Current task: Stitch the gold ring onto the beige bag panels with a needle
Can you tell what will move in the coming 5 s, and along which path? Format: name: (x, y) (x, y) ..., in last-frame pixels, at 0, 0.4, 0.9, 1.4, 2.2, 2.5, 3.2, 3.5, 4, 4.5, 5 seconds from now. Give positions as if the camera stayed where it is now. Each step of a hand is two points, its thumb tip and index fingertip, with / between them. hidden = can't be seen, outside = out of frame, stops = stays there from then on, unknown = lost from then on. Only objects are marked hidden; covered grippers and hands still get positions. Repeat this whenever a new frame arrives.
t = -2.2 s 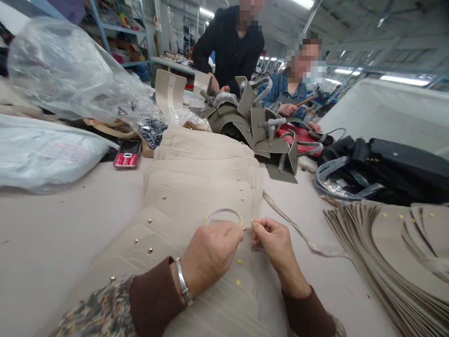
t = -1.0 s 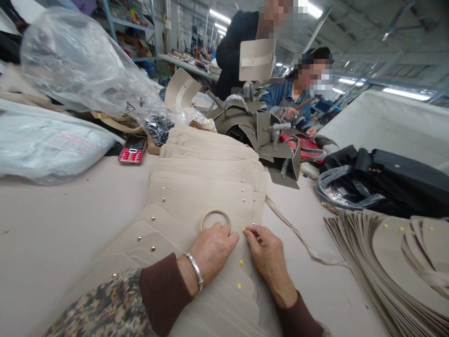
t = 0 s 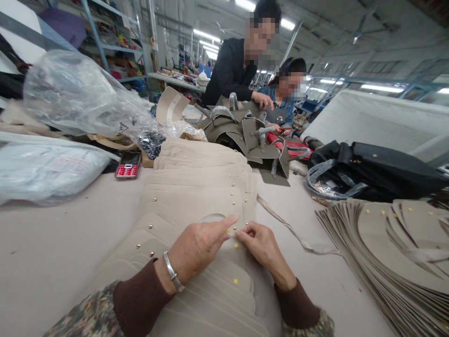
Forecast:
yellow tape roll (gold-colored ring): (214, 226) (212, 229) (218, 220) (208, 222) (206, 223) (205, 222) (214, 228) (217, 231) (216, 220) (208, 220) (207, 219)
left hand: (228, 235)/(236, 218) (229, 242)/(233, 226) (233, 228)/(231, 235) (220, 237)/(221, 240) (218, 238)/(220, 241) (216, 231)/(218, 236) (232, 240)/(236, 223) (230, 244)/(231, 244) (226, 229)/(227, 235) (220, 232)/(221, 236) (217, 232)/(220, 235)
right hand: (240, 232)/(243, 239) (235, 240)/(227, 243) (238, 225)/(240, 230) (235, 226)/(237, 233) (235, 223)/(239, 229) (234, 223)/(234, 230) (240, 243)/(232, 238) (239, 243)/(233, 248) (241, 216)/(243, 222) (235, 215)/(237, 222) (235, 216)/(237, 222)

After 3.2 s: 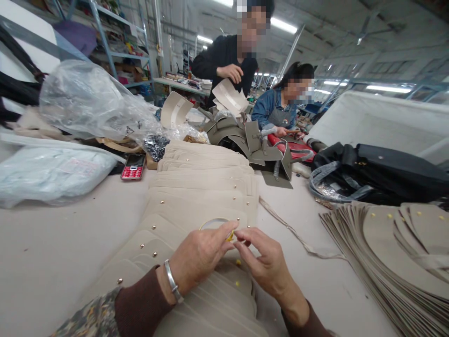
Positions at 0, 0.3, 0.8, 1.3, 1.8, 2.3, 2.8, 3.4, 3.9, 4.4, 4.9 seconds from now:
yellow tape roll (gold-colored ring): (215, 230) (219, 233) (217, 222) (210, 222) (209, 221) (206, 222) (204, 223) (210, 221) (211, 227) (210, 218) (200, 225)
left hand: (233, 242)/(237, 225) (232, 246)/(232, 246) (227, 231)/(228, 237) (222, 234)/(223, 238) (219, 234)/(222, 237) (218, 232)/(221, 237) (217, 230)/(219, 235) (225, 231)/(231, 214) (223, 235)/(223, 238) (222, 225)/(221, 229) (212, 235)/(214, 241)
right hand: (241, 245)/(233, 240) (240, 245)/(234, 251) (243, 219)/(245, 225) (237, 217)/(238, 225) (237, 218)/(239, 225) (239, 219)/(240, 225) (235, 225)/(234, 232) (239, 229)/(235, 230) (234, 238)/(226, 241) (239, 222)/(240, 226) (238, 223)/(239, 228)

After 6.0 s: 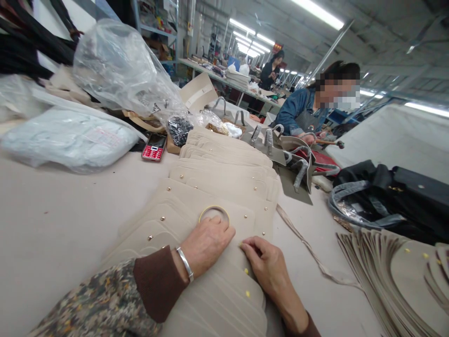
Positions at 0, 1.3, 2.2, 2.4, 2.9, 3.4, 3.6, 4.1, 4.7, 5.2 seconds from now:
yellow tape roll (gold-colored ring): (213, 221) (227, 236) (220, 216) (219, 217) (219, 218) (228, 214) (238, 223) (242, 235) (239, 215) (238, 215)
left hand: (225, 237)/(226, 241) (245, 251)/(242, 244) (230, 234)/(232, 238) (229, 236)/(231, 240) (226, 236)/(230, 241) (243, 226)/(244, 227) (254, 238)/(262, 220) (255, 247)/(255, 248) (249, 231)/(250, 234) (245, 232)/(247, 237)

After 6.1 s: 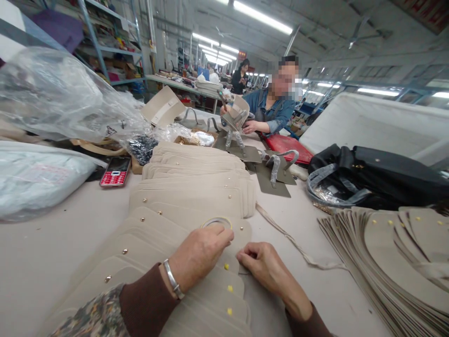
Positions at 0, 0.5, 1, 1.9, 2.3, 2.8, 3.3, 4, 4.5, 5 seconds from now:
yellow tape roll (gold-colored ring): (217, 230) (221, 241) (218, 241) (211, 231) (209, 232) (210, 229) (208, 238) (206, 230) (199, 224) (197, 227)
left hand: (227, 243)/(227, 247) (235, 254)/(244, 236) (228, 250)/(229, 257) (222, 249)/(223, 252) (219, 248)/(222, 252) (219, 242)/(222, 246) (227, 253)/(231, 233) (219, 237)/(218, 244) (212, 236)/(213, 239) (210, 238)/(212, 243)
right hand: (240, 255)/(242, 267) (245, 252)/(238, 248) (243, 254)/(236, 258) (241, 230)/(242, 238) (244, 236)/(243, 241) (238, 249)/(236, 256) (232, 250)/(223, 252) (236, 226)/(236, 233) (229, 233)/(228, 240) (233, 233)/(234, 239)

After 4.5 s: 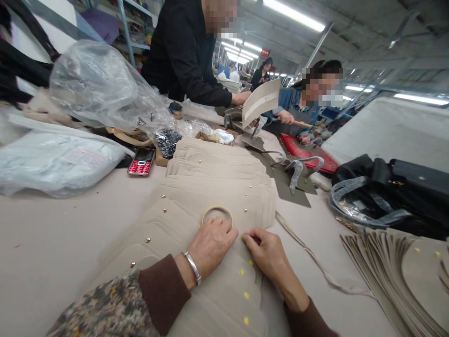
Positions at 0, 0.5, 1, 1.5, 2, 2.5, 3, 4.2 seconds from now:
yellow tape roll (gold-colored ring): (217, 223) (215, 225) (213, 226) (228, 235) (235, 235) (228, 233) (224, 230) (224, 224)
left hand: (229, 237)/(229, 240) (227, 239)/(229, 244) (227, 238)/(228, 242) (243, 250)/(255, 229) (250, 242)/(247, 248) (242, 244)/(241, 251) (235, 249)/(237, 252) (236, 235)/(237, 239)
right hand: (247, 236)/(245, 243) (250, 237)/(251, 243) (246, 240)/(243, 246) (254, 244)/(248, 241) (262, 248)/(255, 250) (254, 229)/(255, 234) (249, 235)/(248, 242) (250, 250)/(248, 255)

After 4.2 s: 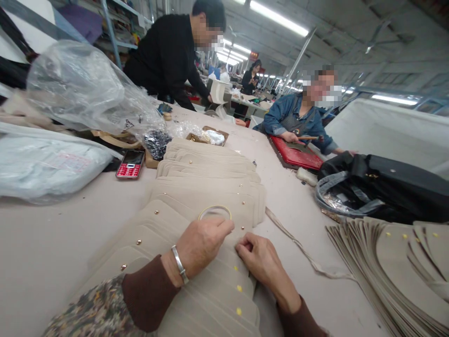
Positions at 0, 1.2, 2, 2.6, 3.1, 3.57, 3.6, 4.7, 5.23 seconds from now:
yellow tape roll (gold-colored ring): (215, 222) (227, 226) (217, 221) (218, 222) (217, 218) (229, 225) (229, 225) (220, 228) (219, 228)
left hand: (227, 231)/(228, 235) (238, 239)/(238, 246) (230, 238)/(229, 241) (229, 236)/(229, 239) (227, 227)/(229, 229) (241, 238)/(247, 220) (242, 239)/(248, 221) (231, 244)/(232, 248) (229, 243)/(231, 247)
right hand: (241, 246)/(240, 250) (250, 231)/(251, 237) (243, 227)/(241, 233) (243, 226)/(240, 231) (244, 252)/(244, 255) (250, 239)/(244, 235) (250, 240)/(242, 238) (246, 228)/(247, 233) (246, 231)/(247, 231)

